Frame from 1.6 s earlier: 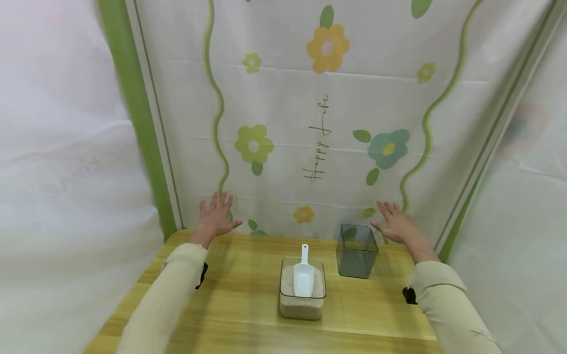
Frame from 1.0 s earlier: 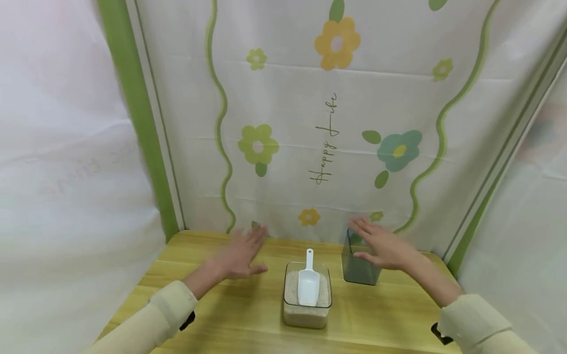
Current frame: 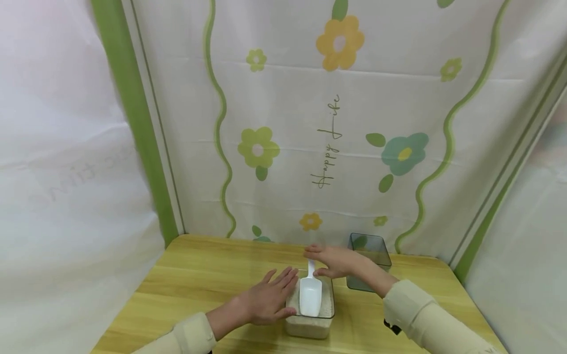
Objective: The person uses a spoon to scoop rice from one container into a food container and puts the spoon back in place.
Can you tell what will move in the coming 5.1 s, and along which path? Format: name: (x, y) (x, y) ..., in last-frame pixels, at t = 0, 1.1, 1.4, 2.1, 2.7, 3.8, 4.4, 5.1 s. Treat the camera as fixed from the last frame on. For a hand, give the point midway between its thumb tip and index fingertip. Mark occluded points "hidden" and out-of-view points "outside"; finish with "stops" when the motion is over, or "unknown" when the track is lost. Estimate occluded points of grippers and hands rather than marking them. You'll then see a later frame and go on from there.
white plastic scoop: (310, 292) (321, 301) (319, 289) (316, 286) (318, 300) (319, 294) (325, 287) (336, 279)
right hand: (310, 268) (337, 291) (339, 287) (338, 292) (331, 305) (343, 311) (348, 304) (360, 299)

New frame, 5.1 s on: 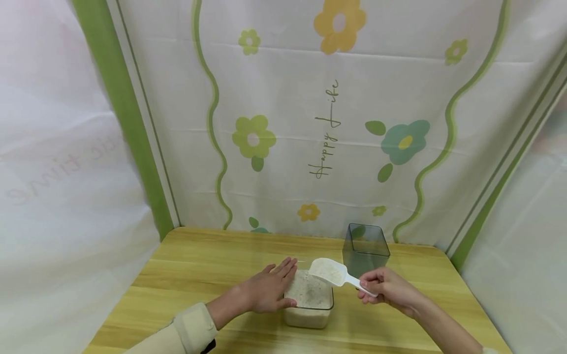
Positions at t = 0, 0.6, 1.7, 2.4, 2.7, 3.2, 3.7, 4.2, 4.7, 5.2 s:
white plastic scoop: (335, 272) (354, 267) (383, 239) (383, 237) (383, 236) (384, 235) (386, 234) stops
right hand: (359, 292) (381, 290) (404, 259) (406, 254) (406, 253) (408, 250) stops

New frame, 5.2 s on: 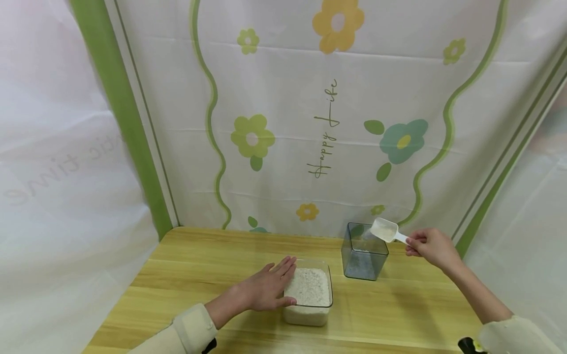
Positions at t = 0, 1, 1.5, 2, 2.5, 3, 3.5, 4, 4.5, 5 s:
white plastic scoop: (387, 230) (389, 229) (387, 229) (384, 229) (378, 231) (376, 226) (343, 256) (323, 268) (311, 273) (312, 273)
right hand: (409, 246) (410, 244) (408, 244) (404, 244) (398, 243) (400, 239) (369, 263) (347, 277) (331, 275) (331, 273)

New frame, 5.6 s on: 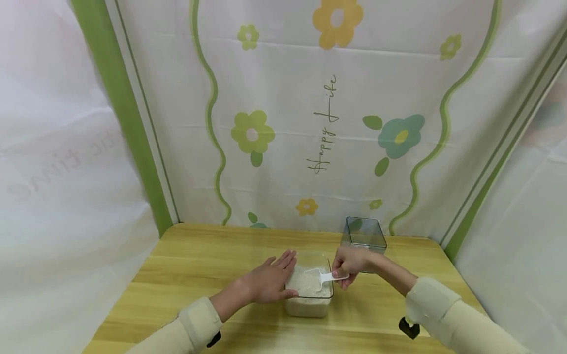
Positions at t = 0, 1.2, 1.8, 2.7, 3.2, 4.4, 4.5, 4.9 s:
white plastic scoop: (318, 278) (321, 272) (329, 266) (368, 244) (379, 234) (375, 231) stops
right hand: (337, 284) (347, 290) (354, 284) (395, 266) (403, 253) (395, 248) stops

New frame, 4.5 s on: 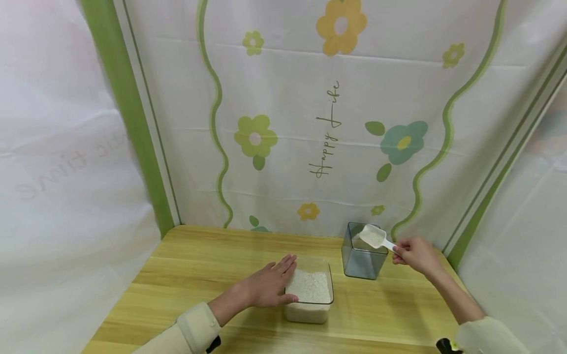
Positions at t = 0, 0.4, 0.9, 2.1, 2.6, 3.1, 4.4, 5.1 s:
white plastic scoop: (376, 237) (376, 238) (376, 238) (376, 235) (375, 229) (348, 252) (314, 272) (312, 276)
right hand: (396, 255) (397, 256) (395, 256) (396, 251) (400, 248) (374, 264) (331, 273) (326, 274)

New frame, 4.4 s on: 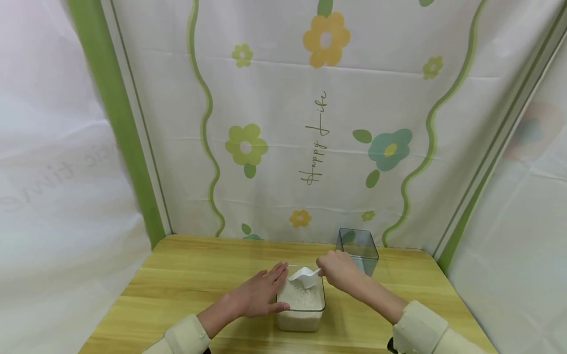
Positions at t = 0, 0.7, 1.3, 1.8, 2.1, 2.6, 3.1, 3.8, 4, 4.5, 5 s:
white plastic scoop: (306, 277) (303, 282) (304, 292) (301, 295) (302, 294) (306, 290) (311, 283) (325, 273) (331, 270) (350, 257) (366, 247)
right hand: (322, 278) (317, 280) (316, 294) (319, 295) (322, 296) (328, 297) (333, 292) (349, 286) (355, 283) (376, 271) (391, 260)

